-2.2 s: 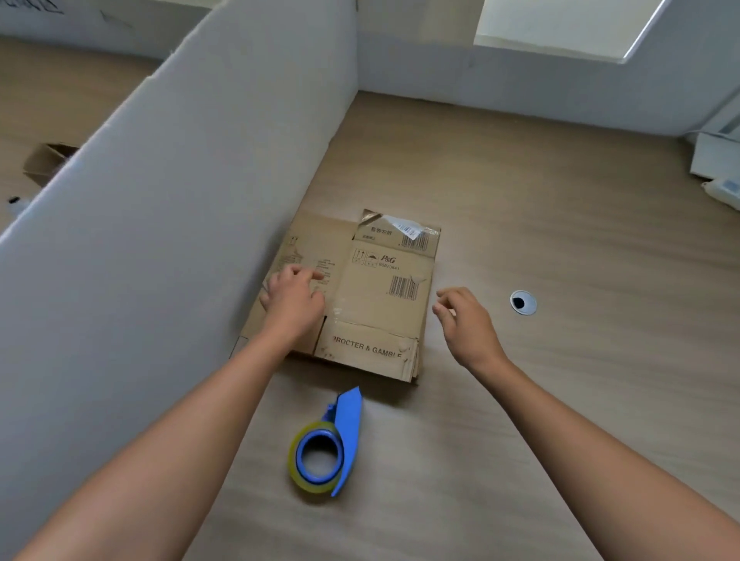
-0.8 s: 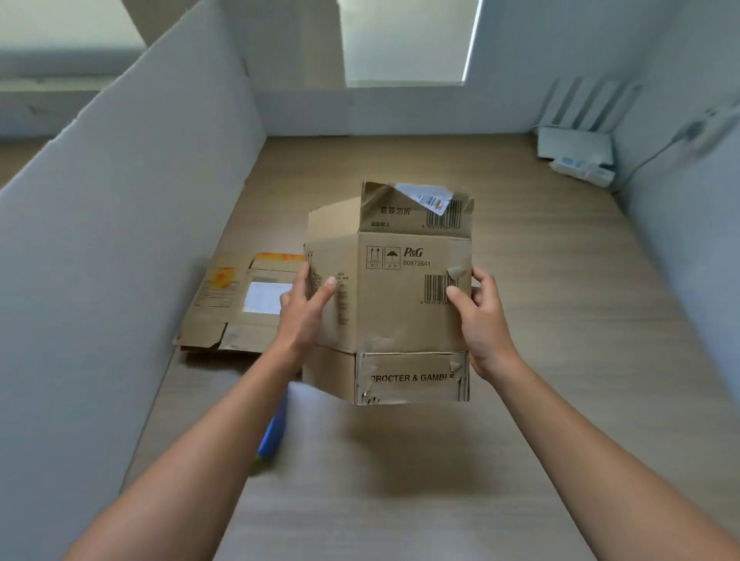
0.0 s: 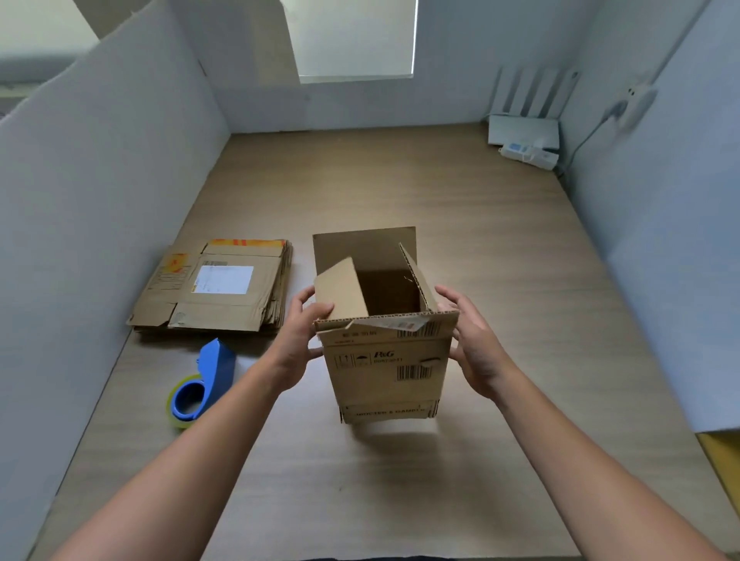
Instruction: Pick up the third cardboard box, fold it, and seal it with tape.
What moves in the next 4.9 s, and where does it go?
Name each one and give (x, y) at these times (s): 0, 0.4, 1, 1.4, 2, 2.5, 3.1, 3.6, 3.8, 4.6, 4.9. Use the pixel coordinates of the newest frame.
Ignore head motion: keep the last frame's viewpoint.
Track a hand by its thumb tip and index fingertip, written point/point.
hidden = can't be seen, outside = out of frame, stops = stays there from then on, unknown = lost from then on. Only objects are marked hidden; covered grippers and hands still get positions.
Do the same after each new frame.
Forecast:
brown P&G cardboard box: (384, 333) (383, 341) (374, 350) (376, 359) (375, 369) (372, 361) (365, 354) (384, 345) (386, 346) (357, 346) (346, 366)
left hand: (335, 302)/(323, 287) (334, 318)/(309, 272) (344, 341)/(322, 286) (329, 353)/(347, 320) (334, 387)/(336, 327) (332, 356)/(309, 317) (306, 332)/(347, 346) (318, 336)/(346, 358) (323, 341)/(340, 366) (302, 330)/(305, 338) (293, 329)/(316, 344)
right hand: (436, 302)/(431, 288) (420, 323)/(421, 286) (415, 349)/(424, 301) (415, 352)/(414, 312) (425, 334)/(408, 316) (410, 359)/(407, 316) (404, 354)/(403, 314) (428, 350)/(416, 310) (433, 347)/(419, 308) (392, 334)/(388, 301) (378, 351)/(378, 319)

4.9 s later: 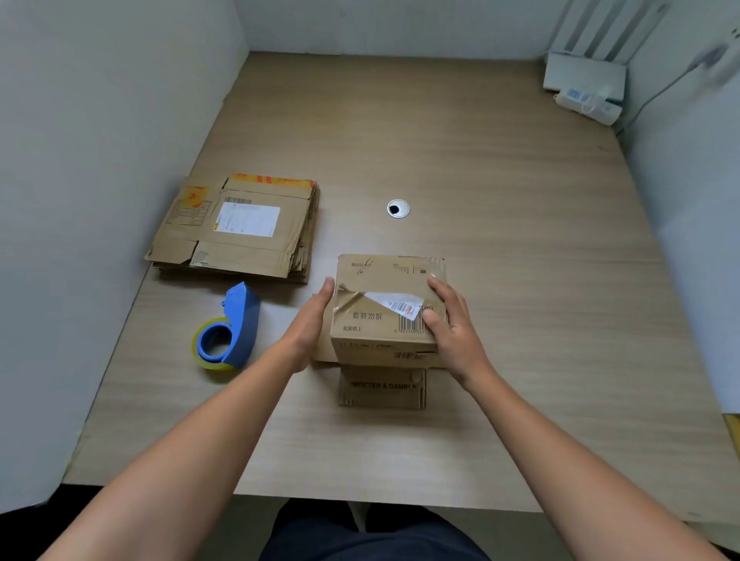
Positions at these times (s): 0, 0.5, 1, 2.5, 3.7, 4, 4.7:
brown P&G cardboard box: (387, 324) (388, 330) (394, 329) (382, 325) (363, 329) (367, 326) (374, 330)
blue tape dispenser with tape roll: (225, 331) (225, 331) (225, 331) (225, 331) (226, 319) (239, 313) (331, 284)
left hand: (332, 280)/(354, 298) (388, 303)/(387, 274) (386, 303)/(387, 275) (383, 300)/(385, 273) (256, 330)/(223, 324) (256, 327)/(222, 298) (327, 314)/(352, 255)
right hand: (425, 311)/(426, 277) (421, 321)/(426, 286) (444, 304)/(444, 301) (443, 296)/(443, 309) (377, 314)/(388, 275) (375, 313)/(388, 275) (396, 295)/(396, 274)

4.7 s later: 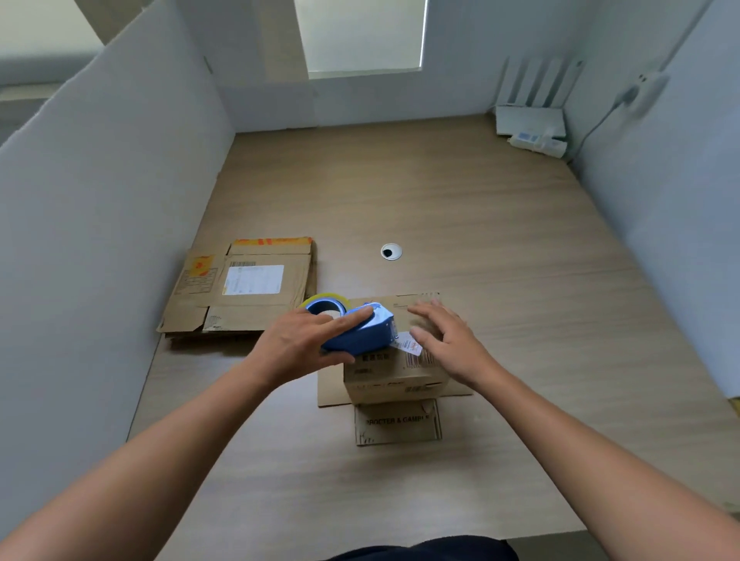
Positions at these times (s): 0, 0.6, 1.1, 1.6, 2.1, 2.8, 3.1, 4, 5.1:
blue tape dispenser with tape roll: (350, 326) (359, 322) (360, 321) (359, 323) (362, 323) (363, 324) (362, 324) (365, 326) (281, 332)
left hand: (349, 355)/(368, 296) (352, 347)/(378, 302) (357, 347)/(380, 299) (354, 347)/(380, 300) (358, 349)/(385, 301) (360, 349)/(387, 302) (360, 348)/(386, 302) (364, 344)/(388, 300) (296, 330)/(307, 308)
right hand: (410, 328)/(406, 309) (396, 317)/(393, 315) (409, 312)/(409, 317) (461, 319)/(461, 325) (460, 314)/(464, 327) (454, 326)/(455, 342) (447, 321)/(439, 345) (416, 317)/(424, 289) (403, 321)/(398, 290)

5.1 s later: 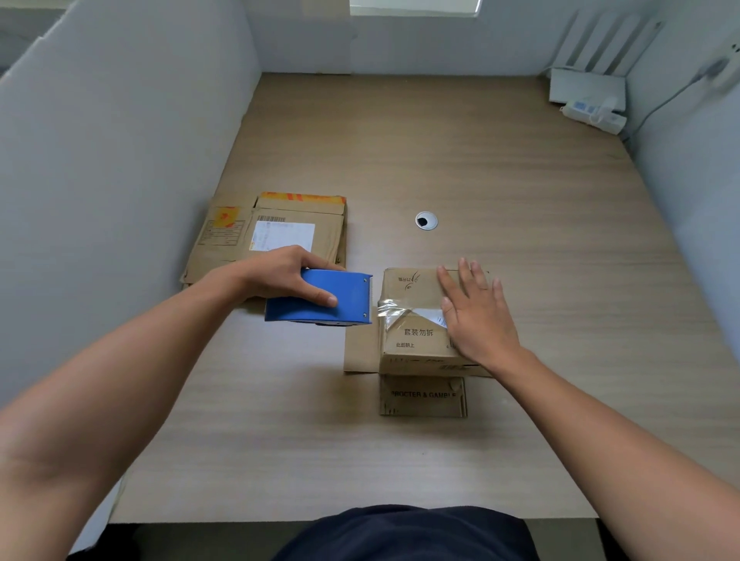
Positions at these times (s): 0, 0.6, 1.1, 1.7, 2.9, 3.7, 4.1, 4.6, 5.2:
brown P&G cardboard box: (430, 335) (422, 334) (422, 333) (420, 337) (421, 344) (421, 314) (425, 315) (432, 311) (432, 311)
blue tape dispenser with tape roll: (320, 297) (313, 302) (316, 313) (328, 315) (299, 317) (312, 313) (355, 306) (402, 303) (396, 304)
left hand: (338, 297)/(347, 274) (324, 303)/(339, 280) (335, 312)/(343, 293) (355, 315)/(356, 276) (323, 310)/(318, 277) (334, 311)/(330, 267) (368, 316)/(369, 259) (399, 327)/(425, 278) (392, 327)/(420, 281)
right hand: (446, 297)/(443, 264) (390, 300)/(430, 256) (392, 298)/(424, 257) (390, 298)/(422, 260) (366, 329)/(366, 308) (444, 344)/(412, 309) (463, 341)/(422, 317) (436, 302)/(424, 288) (438, 297)/(439, 302)

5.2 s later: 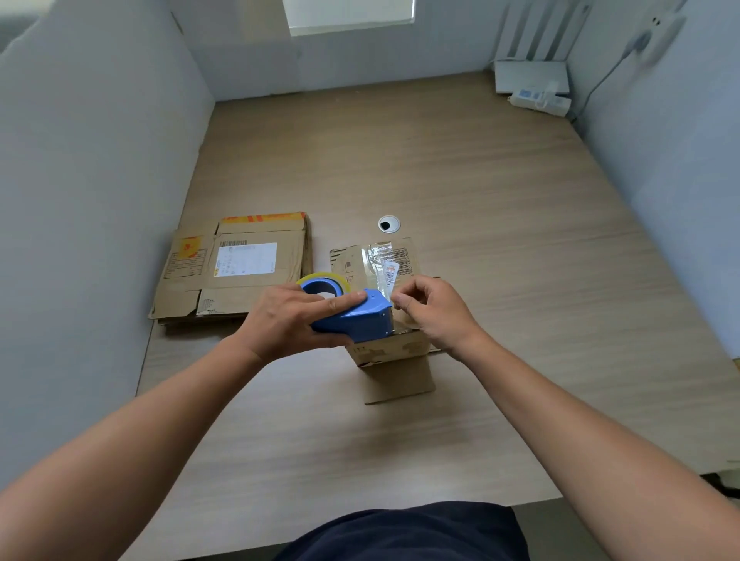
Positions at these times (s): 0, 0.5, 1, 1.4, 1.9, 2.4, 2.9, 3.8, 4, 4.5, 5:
brown P&G cardboard box: (387, 310) (387, 310) (387, 310) (387, 310) (387, 310) (387, 310) (387, 310) (380, 316) (378, 316) (373, 315) (369, 310)
blue tape dispenser with tape roll: (348, 311) (352, 319) (351, 321) (349, 323) (351, 322) (355, 319) (354, 321) (292, 335) (284, 343) stops
left hand: (348, 334)/(366, 285) (353, 341)/(367, 301) (352, 341)/(367, 302) (350, 347)/(364, 307) (351, 348)/(368, 306) (358, 342)/(375, 301) (355, 342)/(371, 296) (309, 336)/(322, 295) (300, 346)/(314, 306) (298, 347)/(311, 309) (295, 341)/(305, 305)
right hand: (394, 298)/(395, 303) (437, 322)/(440, 326) (460, 323)/(464, 326) (450, 323)/(459, 332) (444, 329)/(449, 339) (445, 324)/(437, 333) (441, 297)/(432, 278) (385, 313)/(399, 270) (381, 317)/(397, 269) (380, 320)/(392, 273) (365, 329)/(358, 294)

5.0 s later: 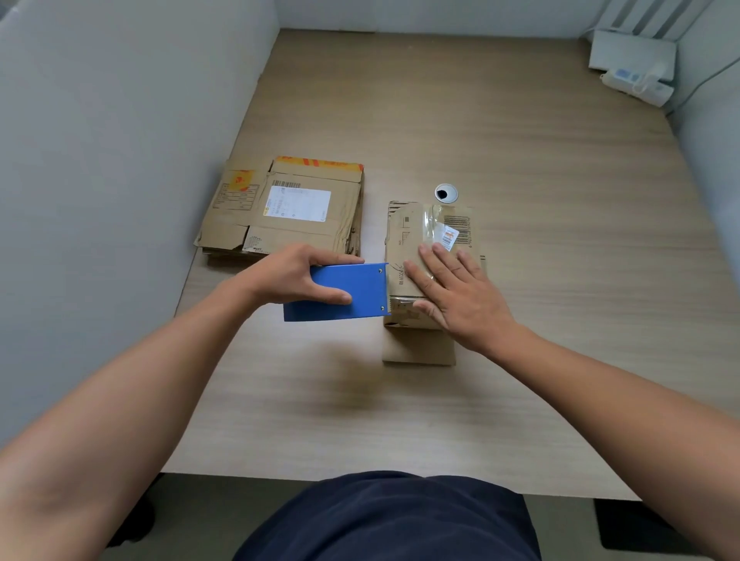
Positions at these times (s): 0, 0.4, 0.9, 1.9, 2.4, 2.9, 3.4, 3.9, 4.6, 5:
brown P&G cardboard box: (428, 278) (428, 276) (427, 278) (427, 280) (428, 286) (429, 287) (426, 289) (425, 291) (460, 304) (498, 312)
blue tape dispenser with tape roll: (336, 291) (335, 293) (309, 298) (338, 287) (331, 295) (333, 289) (293, 308) (299, 309) (322, 297) (362, 285)
left hand: (351, 294)/(363, 260) (347, 297)/(358, 259) (326, 302)/(338, 265) (349, 288)/(360, 242) (348, 295)/(345, 248) (342, 311)/(347, 268) (311, 303)/(301, 262) (315, 305)/(307, 261) (338, 294)/(328, 246) (381, 281)/(369, 232)
right hand: (418, 296)/(415, 260) (417, 292)/(411, 258) (416, 293)/(409, 261) (395, 293)/(399, 261) (392, 290)/(395, 251) (395, 291)/(396, 254) (397, 295)/(399, 262) (380, 295)/(401, 277) (470, 330)/(472, 296) (459, 323)/(466, 271)

